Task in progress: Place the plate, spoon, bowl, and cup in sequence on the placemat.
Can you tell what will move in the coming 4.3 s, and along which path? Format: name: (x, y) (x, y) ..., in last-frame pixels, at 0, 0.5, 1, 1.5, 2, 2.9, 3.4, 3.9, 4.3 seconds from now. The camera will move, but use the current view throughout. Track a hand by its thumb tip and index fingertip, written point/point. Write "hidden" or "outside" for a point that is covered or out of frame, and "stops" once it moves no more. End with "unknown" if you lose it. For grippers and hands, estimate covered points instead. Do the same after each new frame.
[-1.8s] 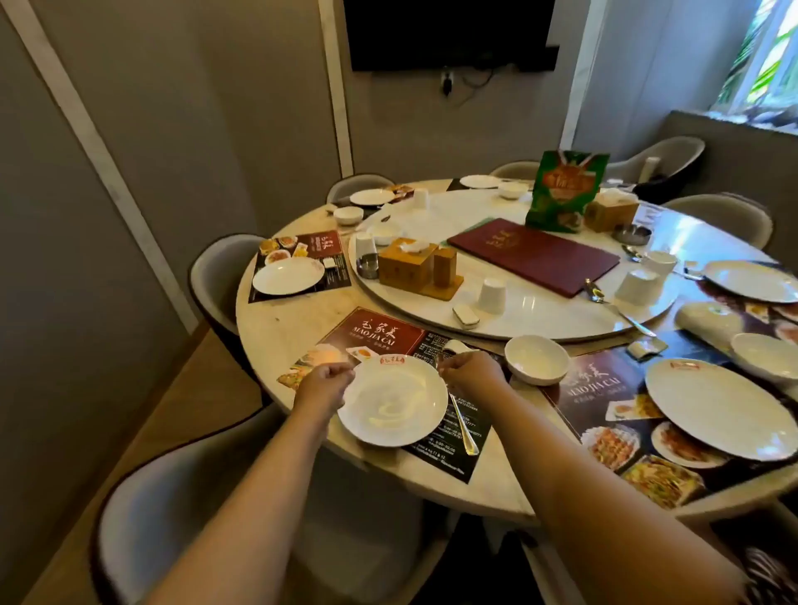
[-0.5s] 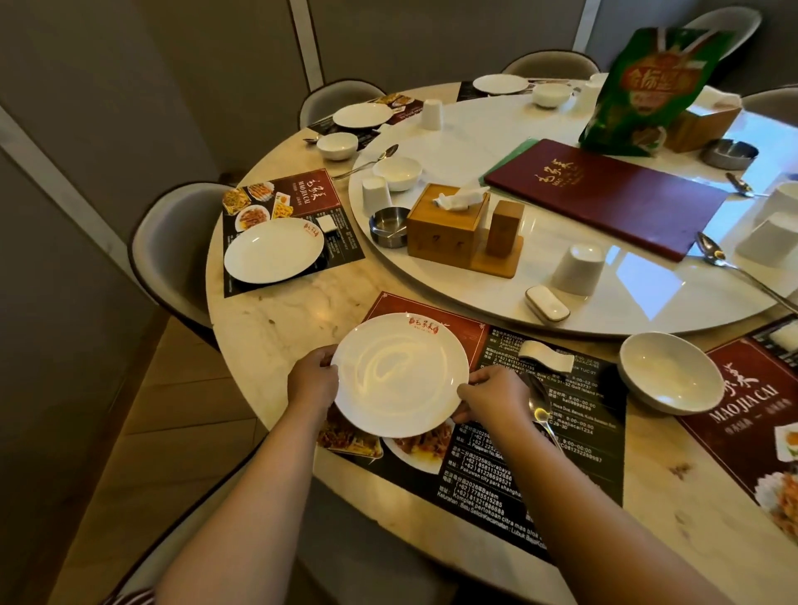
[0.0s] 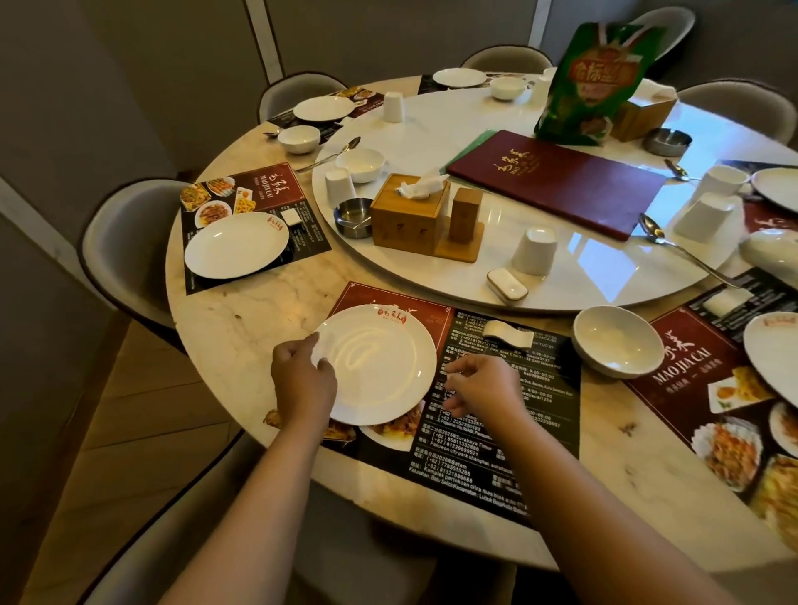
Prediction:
long metal spoon: (508, 406) (508, 406) (432, 375) (361, 377) (356, 388) (359, 398) stops
small white bowl: (617, 342) (617, 342) (617, 342) (617, 342) (617, 342) (612, 340) (546, 387) (487, 410) (495, 412)
left hand: (320, 359)/(317, 334) (464, 402)/(484, 393) (450, 389)/(467, 399) (368, 404)/(369, 413) (362, 415)/(355, 421) (579, 349)/(565, 333) (520, 382)/(517, 366) (463, 420)/(456, 394) (494, 329)/(503, 317)
right hand: (452, 377)/(451, 369) (508, 365)/(507, 358) (458, 320)/(459, 325) (419, 352)/(413, 351) (427, 363)/(418, 362) (648, 356)/(662, 324) (590, 402)/(593, 359) (532, 425)/(534, 380) (547, 321)/(548, 299)

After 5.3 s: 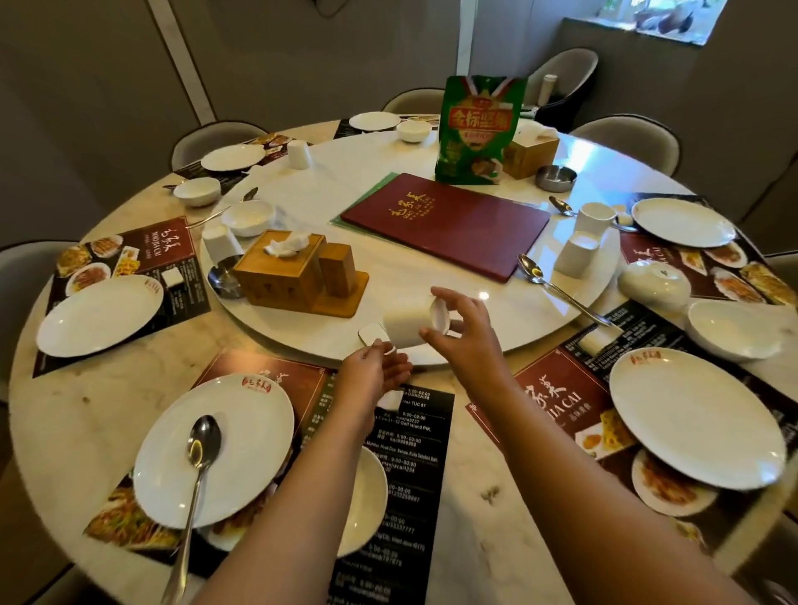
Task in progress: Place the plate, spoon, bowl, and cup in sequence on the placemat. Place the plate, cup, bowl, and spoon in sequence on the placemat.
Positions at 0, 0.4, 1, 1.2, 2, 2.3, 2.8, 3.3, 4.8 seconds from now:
small white cup: (415, 321) (419, 383) (424, 402) stops
white plate with red logo: (100, 316) (100, 316) (100, 316) (100, 316) (100, 316) (100, 316) (100, 316) (100, 316) (119, 258)
left hand: (383, 347)/(397, 346) (386, 371)/(397, 366) (384, 394)/(397, 387) (352, 428)/(369, 417) outside outside outside outside (79, 237)/(96, 228)
right hand: (421, 335)/(430, 293) (423, 420)/(437, 367) (424, 440)/(445, 383) (425, 466)/(454, 422) outside/(60, 578) outside outside outside/(12, 346) (124, 265)/(130, 264)

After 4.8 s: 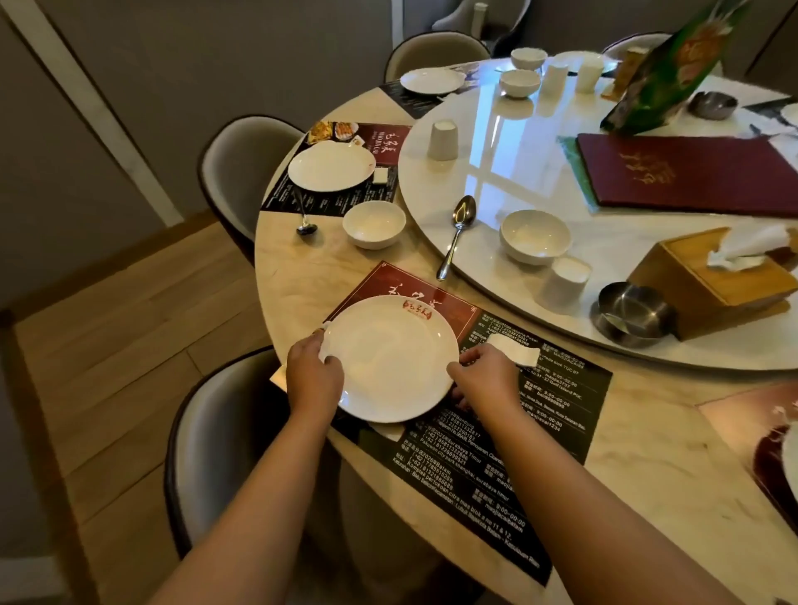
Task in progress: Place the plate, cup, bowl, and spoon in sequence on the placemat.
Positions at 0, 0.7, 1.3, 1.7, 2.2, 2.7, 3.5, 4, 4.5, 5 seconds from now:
small white cup: (564, 283) (563, 274) (575, 341) (580, 364) stops
small white bowl: (535, 237) (535, 237) (535, 237) (535, 237) (535, 237) (534, 238) (510, 384) (504, 413) (512, 418) (512, 418)
left hand: (330, 353)/(326, 328) (507, 300)/(525, 291) (541, 318)/(550, 312) (537, 354)/(560, 340) (519, 281)/(522, 264) (505, 247)/(502, 236) (464, 368)/(473, 347) (461, 402)/(469, 379) (380, 319)/(396, 312) (362, 299)/(373, 290)
right hand: (456, 364)/(459, 358) (552, 279)/(564, 244) (561, 367)/(595, 327) (560, 383)/(592, 351) (568, 285)/(593, 262) (560, 257)/(568, 235) (538, 423)/(554, 387) (535, 443)/(562, 407) (440, 354)/(442, 337) (437, 268)/(448, 269)

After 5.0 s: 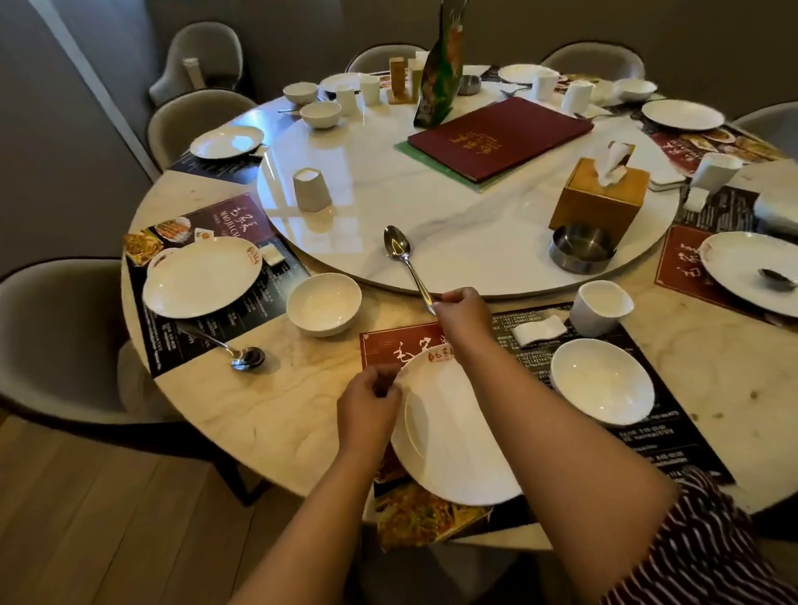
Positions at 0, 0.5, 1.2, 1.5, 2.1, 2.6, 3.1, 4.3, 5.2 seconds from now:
long metal spoon: (410, 267) (437, 288) (479, 428) (476, 427) (490, 433) stops
white plate with red logo: (202, 277) (202, 277) (202, 277) (202, 277) (202, 277) (202, 277) (195, 269) (179, 233) (179, 233)
small white cup: (312, 190) (312, 190) (312, 190) (312, 190) (312, 190) (312, 190) (312, 190) (312, 190) (281, 203)
left hand: (398, 383)/(401, 366) (392, 392)/(392, 367) (421, 489)/(385, 440) (417, 486)/(393, 448) (257, 398)/(266, 382) (141, 315)/(144, 300) (141, 285)/(143, 272) (189, 208)/(199, 198) (255, 200)/(272, 214)
right hand: (433, 305)/(441, 299) (473, 340)/(464, 321) (548, 512)/(531, 484) (540, 504)/(535, 485) (300, 390)/(291, 373) (214, 303)/(214, 290) (236, 287)/(244, 276) (240, 205)/(245, 196) (259, 199)/(284, 181)

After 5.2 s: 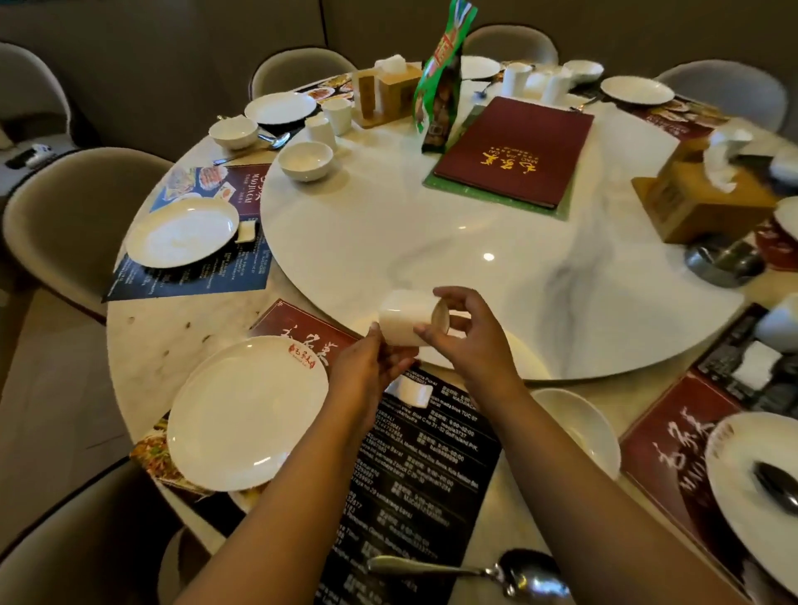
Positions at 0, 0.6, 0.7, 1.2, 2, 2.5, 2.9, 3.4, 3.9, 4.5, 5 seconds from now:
small white cup: (413, 319) (463, 404) stops
small white bowl: (580, 430) (580, 430) (580, 430) (554, 435) (444, 488) (374, 475) (377, 469) stops
long metal spoon: (480, 571) (480, 571) (480, 571) (480, 571) (480, 571) (480, 571) (480, 571) (488, 578) outside (266, 480) (237, 438)
left hand: (379, 330)/(399, 338) (417, 395)/(430, 377) (419, 398)/(432, 380) (481, 482)/(487, 457) (384, 498)/(387, 473) (321, 493)/(322, 472) (389, 594)/(396, 579) (426, 589)/(436, 560) outside (166, 518)/(172, 478) (165, 463)/(173, 419)
right hand: (418, 334)/(438, 295) (456, 432)/(483, 381) (456, 433)/(484, 381) (563, 464)/(607, 427) (478, 522)/(498, 467) (408, 508)/(424, 446) (472, 547)/(457, 517) outside outside (276, 492)/(269, 488) (249, 461)/(266, 439)

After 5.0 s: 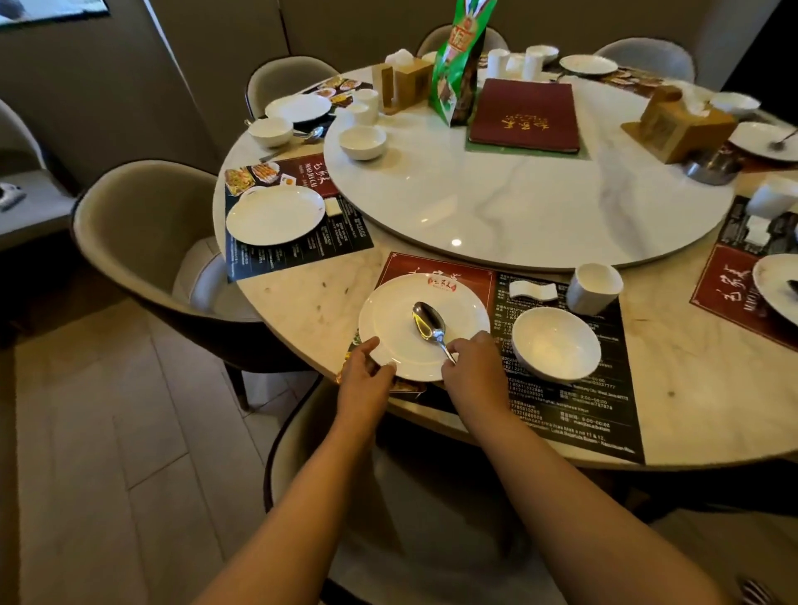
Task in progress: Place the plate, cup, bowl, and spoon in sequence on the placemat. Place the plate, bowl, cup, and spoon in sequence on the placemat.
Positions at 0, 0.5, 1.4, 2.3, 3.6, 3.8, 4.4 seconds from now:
long metal spoon: (439, 338) (435, 338) (450, 354) stops
white plate with red logo: (276, 215) (276, 215) (276, 215) (270, 186) (267, 176) stops
small white bowl: (363, 142) (363, 142) (363, 142) (363, 142) (362, 140) (361, 141) (294, 196)
left hand: (394, 366)/(378, 338) (377, 364)/(370, 343) (201, 254)/(210, 244) (227, 189)/(228, 184) (332, 133)/(340, 132) (335, 134)/(341, 132) (266, 171)/(279, 170)
right hand: (453, 354)/(452, 340) (450, 352)/(451, 350) (263, 253)/(268, 246) (299, 204)/(306, 196) (363, 138)/(385, 139) (363, 147)/(379, 139) (298, 201)/(316, 191)

